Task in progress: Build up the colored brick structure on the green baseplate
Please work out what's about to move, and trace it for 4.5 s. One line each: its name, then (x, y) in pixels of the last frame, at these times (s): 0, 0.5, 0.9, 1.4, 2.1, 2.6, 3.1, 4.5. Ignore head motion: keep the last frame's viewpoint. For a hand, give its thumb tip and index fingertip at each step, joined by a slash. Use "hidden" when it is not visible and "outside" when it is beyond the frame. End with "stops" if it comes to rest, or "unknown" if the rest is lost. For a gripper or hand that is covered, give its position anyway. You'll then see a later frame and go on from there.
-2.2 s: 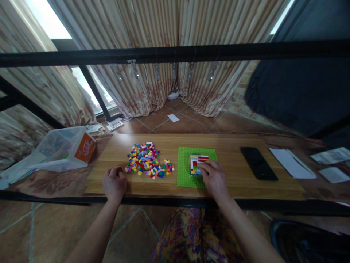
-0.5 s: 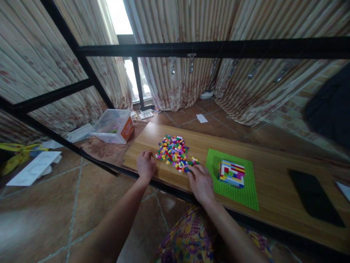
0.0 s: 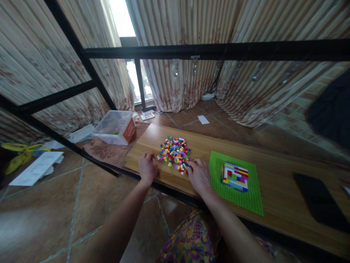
right hand: (189, 167)/(187, 165) (198, 167)/(194, 166) (204, 171)/(199, 169) (195, 172)/(190, 167) (182, 172)/(178, 171) (179, 155)/(178, 157) (188, 160)/(185, 159) (185, 162)/(181, 159)

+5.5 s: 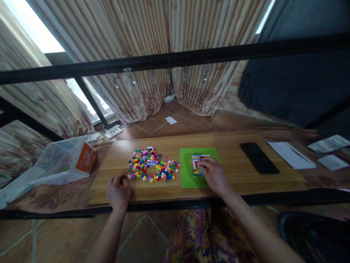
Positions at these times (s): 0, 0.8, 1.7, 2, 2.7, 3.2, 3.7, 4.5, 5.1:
small pale brick: hidden hidden hidden hidden hidden hidden hidden (193, 175) (197, 167)
right hand: (199, 165)/(196, 167) (197, 166)/(194, 168) (198, 161)/(202, 155) (198, 163)/(201, 157) (148, 168)/(146, 169) (153, 168)/(149, 171) (150, 172)/(150, 174) (194, 179)/(191, 177) (199, 169)/(196, 170)

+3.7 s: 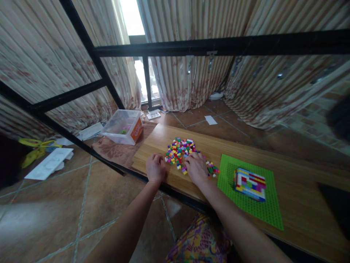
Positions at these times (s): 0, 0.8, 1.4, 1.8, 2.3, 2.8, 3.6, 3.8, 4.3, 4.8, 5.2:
small pale brick: hidden (239, 188) (245, 182) (254, 183) (245, 180) hidden hidden hidden hidden hidden hidden
right hand: (186, 162)/(184, 164) (240, 193)/(234, 188) (247, 185)/(241, 184) (255, 186)/(249, 185) (247, 180)/(259, 175) (249, 181)/(259, 176) (224, 188)/(221, 181) (204, 187)/(200, 183) (213, 185)/(211, 178) (203, 179)/(196, 175) (200, 172)/(193, 168)

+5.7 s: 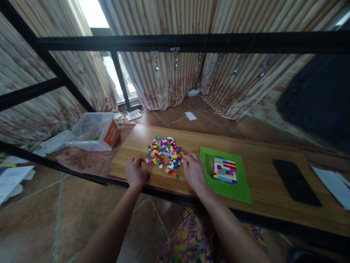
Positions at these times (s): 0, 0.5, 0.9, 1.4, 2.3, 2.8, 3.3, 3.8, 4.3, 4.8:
right hand: (185, 160)/(181, 160) (187, 162)/(183, 158) (184, 163)/(179, 161) (191, 165)/(185, 162) (184, 165)/(178, 165) (181, 168)/(179, 165) (183, 167)/(181, 166) (183, 169)/(181, 167) (175, 158)/(171, 157) (175, 158)/(172, 160)

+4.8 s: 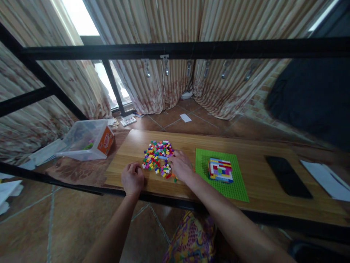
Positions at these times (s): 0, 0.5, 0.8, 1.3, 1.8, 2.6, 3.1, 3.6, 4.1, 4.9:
small toy brick: hidden hidden (170, 170) (227, 174) (224, 171) (231, 170) hidden hidden hidden hidden
right hand: (171, 162)/(169, 163) (170, 163)/(169, 164) (172, 170)/(169, 171) (230, 174)/(227, 176) (224, 171)/(223, 173) (231, 168)/(227, 173) (225, 166)/(232, 166) (225, 166)/(229, 165) (212, 166)/(209, 163) (170, 163)/(168, 164)

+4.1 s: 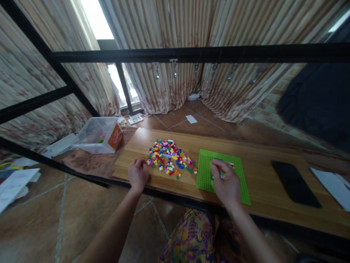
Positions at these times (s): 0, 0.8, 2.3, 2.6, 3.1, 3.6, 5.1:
right hand: (214, 166)/(212, 163) (173, 161)/(172, 162) (233, 177)/(230, 171) (231, 175)/(228, 169) (231, 174)/(228, 168) (237, 169)/(240, 167) (202, 185)/(200, 178)

